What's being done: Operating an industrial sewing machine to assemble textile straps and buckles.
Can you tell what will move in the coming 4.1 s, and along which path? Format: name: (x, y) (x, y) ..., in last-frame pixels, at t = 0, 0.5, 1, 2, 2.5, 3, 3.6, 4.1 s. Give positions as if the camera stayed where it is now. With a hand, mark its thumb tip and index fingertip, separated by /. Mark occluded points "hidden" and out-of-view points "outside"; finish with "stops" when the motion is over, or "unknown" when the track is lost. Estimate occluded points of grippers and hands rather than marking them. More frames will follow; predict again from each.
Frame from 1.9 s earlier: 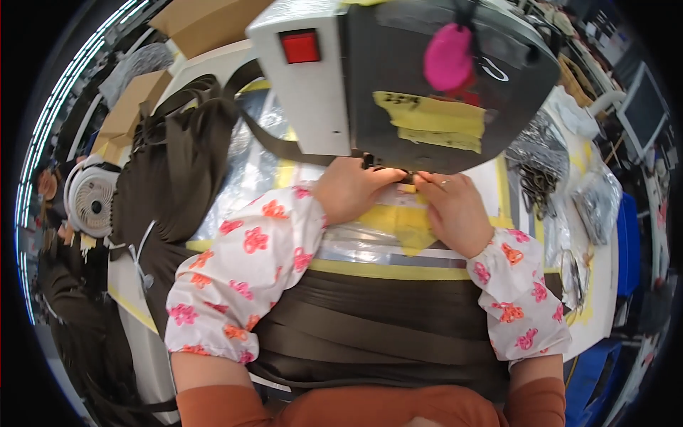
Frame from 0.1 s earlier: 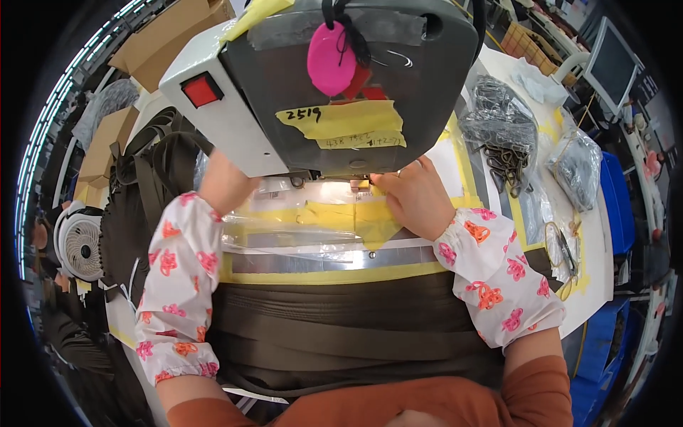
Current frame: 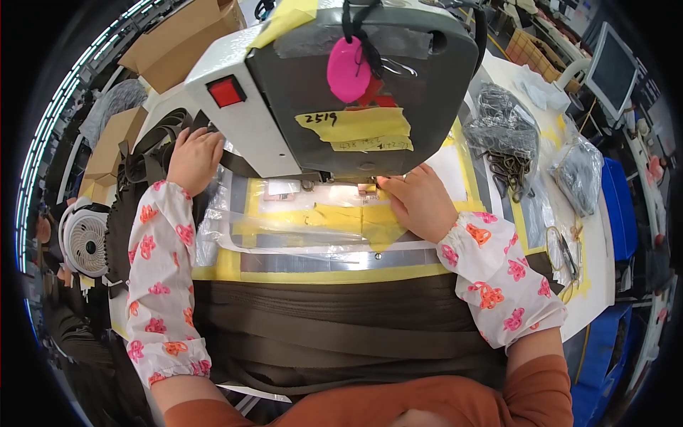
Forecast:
olive webbing strap with metal hook: (237, 164) (278, 180) (261, 158) (208, 131) stops
olive webbing strap: hidden hidden hidden (348, 280) (241, 207) (269, 212) (257, 213) (239, 211)
left hand: (218, 145)/(218, 137) (200, 165)/(212, 157) (191, 119)/(189, 114) (315, 279)/(313, 274) (348, 270)/(355, 227) (381, 259)/(378, 251) (359, 250)/(352, 244) (344, 238)/(332, 241)
right hand: (395, 197)/(384, 185) (406, 207)/(405, 199) (337, 228)/(336, 218) (399, 283)/(407, 273) (351, 270)/(357, 269) (510, 168)/(511, 166) (486, 150)/(487, 150) (466, 142)/(468, 144)

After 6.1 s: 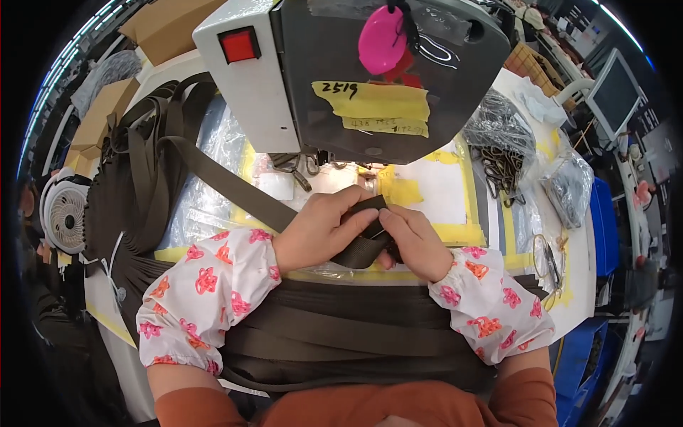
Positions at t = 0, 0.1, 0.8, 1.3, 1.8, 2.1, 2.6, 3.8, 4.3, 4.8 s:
olive webbing strap: (240, 192) (245, 189) (246, 191) (258, 184) (243, 185) (244, 191) (301, 175) (291, 163) (308, 166) (298, 161)
bronze snap hook: (376, 235) (381, 230) (382, 235) (399, 245) (414, 254) (406, 254) (440, 256) (401, 186) (402, 187) (385, 192)
left hand: (370, 211)/(371, 203) (370, 211)/(378, 193) (377, 218)/(364, 220) (398, 217)/(385, 220) (389, 213)/(375, 215) (383, 207)/(373, 205) (384, 230)/(386, 209) (361, 207)/(373, 186) stops
right hand: (383, 210)/(372, 228) (386, 207)/(373, 228) (388, 206)/(380, 226) (413, 207)/(407, 221) (402, 204)/(409, 219) (399, 199)/(400, 218) (409, 210)/(395, 226) (388, 196)/(395, 176) stops

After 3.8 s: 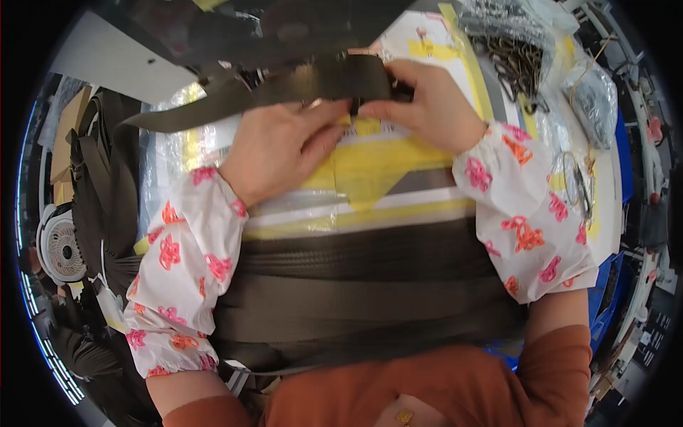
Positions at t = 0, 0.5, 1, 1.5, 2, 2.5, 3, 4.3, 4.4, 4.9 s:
olive webbing strap: (229, 101) (245, 95) (235, 92) (219, 110) (195, 122) (191, 120) (196, 120) (161, 107) (161, 106) (170, 119)
bronze snap hook: (382, 94) (383, 95) (361, 104) (356, 98) (352, 93) (356, 89) (362, 93) hidden hidden hidden
left hand: (333, 130)/(344, 100) (328, 131)/(337, 107) (327, 130)/(342, 107) (330, 155)/(342, 129) (316, 130)/(334, 111) (319, 130)/(342, 107) (330, 123)/(339, 110) (308, 96)/(314, 84) (307, 96)/(313, 86) (306, 123)/(319, 114)
right hand: (367, 109)/(373, 83) (371, 113)/(371, 85) (365, 108)/(364, 84) (373, 120)/(353, 98) (376, 124)/(361, 102) (374, 125)/(364, 112) (379, 120)/(370, 111) (370, 97)/(359, 90) (368, 99)/(357, 89) (362, 123)/(350, 113)

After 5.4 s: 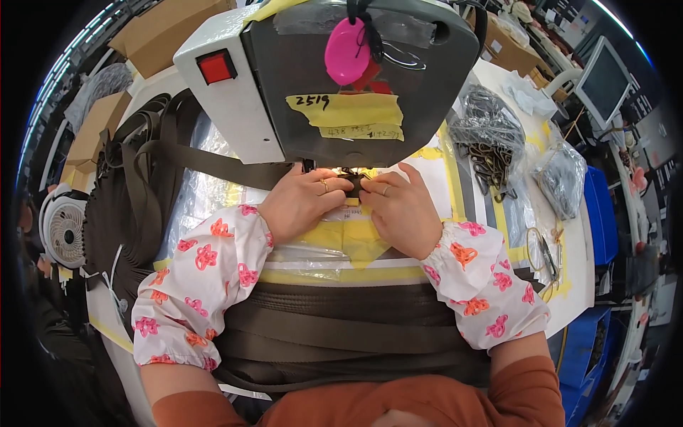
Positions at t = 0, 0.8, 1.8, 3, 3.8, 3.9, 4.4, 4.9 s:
olive webbing strap with metal hook: hidden (227, 101) (227, 101) (264, 139) (233, 108) (222, 97) (194, 177) (153, 138)
olive webbing strap: (229, 169) (211, 147) (210, 175) (253, 184) stops
bronze snap hook: (361, 184) (359, 170) (391, 190) stops
metal thread snips on a cord: (545, 254) (545, 254) hidden hidden (476, 234) (449, 229) (335, 194) (350, 208)
left hand: (330, 208)/(338, 200) (336, 179)/(349, 172) (352, 198)/(356, 200) (232, 140)/(256, 108) (224, 107)/(228, 100) (198, 103)/(196, 98) (152, 200)/(155, 192) (126, 129)/(135, 125)
right hand: (375, 206)/(368, 200) (387, 186)/(372, 177) (466, 209)/(456, 191) (568, 234)/(571, 225) (480, 245)/(486, 221) (449, 241)/(450, 213) (342, 210)/(345, 188) (360, 220)/(356, 195)

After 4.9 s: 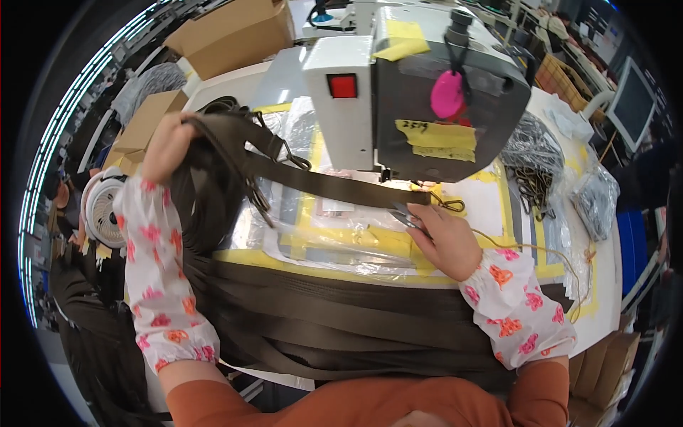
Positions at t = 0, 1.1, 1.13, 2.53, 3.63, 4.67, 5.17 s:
olive webbing strap with metal hook: (222, 139) (176, 166) stops
olive webbing strap: (326, 187) (296, 181) (298, 181) (298, 147) (294, 133) stops
bronze snap hook: (448, 204) (424, 200) (426, 203) hidden (343, 199) stops
metal thread snips on a cord: (409, 219) (575, 267) stops
olive webbing strap: hidden hidden hidden hidden (329, 228) (298, 198) (305, 199)
left hand: (195, 126)/(204, 124) (379, 206)/(395, 192) (381, 205)/(395, 191) (359, 208)/(365, 182) (240, 179)/(229, 176) (435, 270)/(426, 260) (430, 265)/(415, 261)
right hand: (416, 230)/(415, 208) (435, 220)/(431, 207) (434, 221)/(430, 209) (403, 290)/(414, 281) (415, 254)/(422, 258) (530, 182)/(530, 170) (523, 184)/(523, 177)

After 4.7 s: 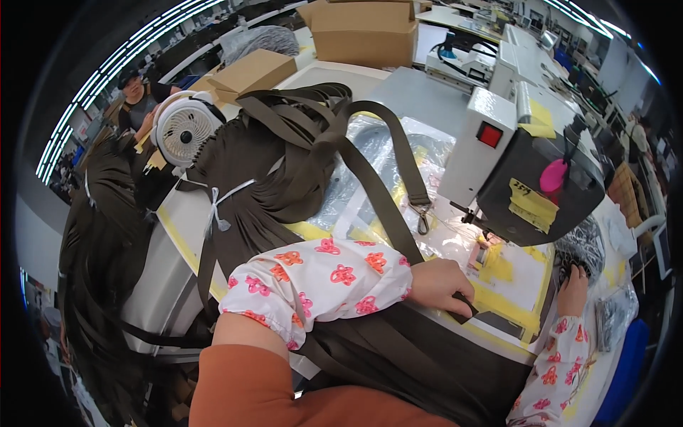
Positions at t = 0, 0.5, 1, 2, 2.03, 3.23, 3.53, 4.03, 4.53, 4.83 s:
olive webbing strap: (381, 203) (388, 206) (390, 208) (389, 211) (387, 211) (413, 219) (404, 215) (390, 212) stops
bronze snap hook: hidden hidden hidden (534, 278) (523, 278) (483, 298) (471, 304) (472, 309) (465, 299) (462, 298)
left hand: (468, 315)/(463, 305) (466, 310)/(453, 302) (465, 313)/(455, 303) (467, 276)/(457, 277) (468, 272)/(459, 274) (475, 275)/(467, 276) (464, 278)/(465, 270) (467, 277)/(473, 270) (472, 283)/(468, 280) (471, 283)/(462, 285)
right hand: (570, 276)/(574, 265) (564, 275)/(566, 268) (563, 274)/(567, 260) (553, 268)/(554, 259) (544, 269)/(543, 259) (470, 276)/(455, 289) (481, 278)/(464, 291) (478, 280)/(462, 295) (479, 281)/(463, 290) (476, 281)/(471, 289)

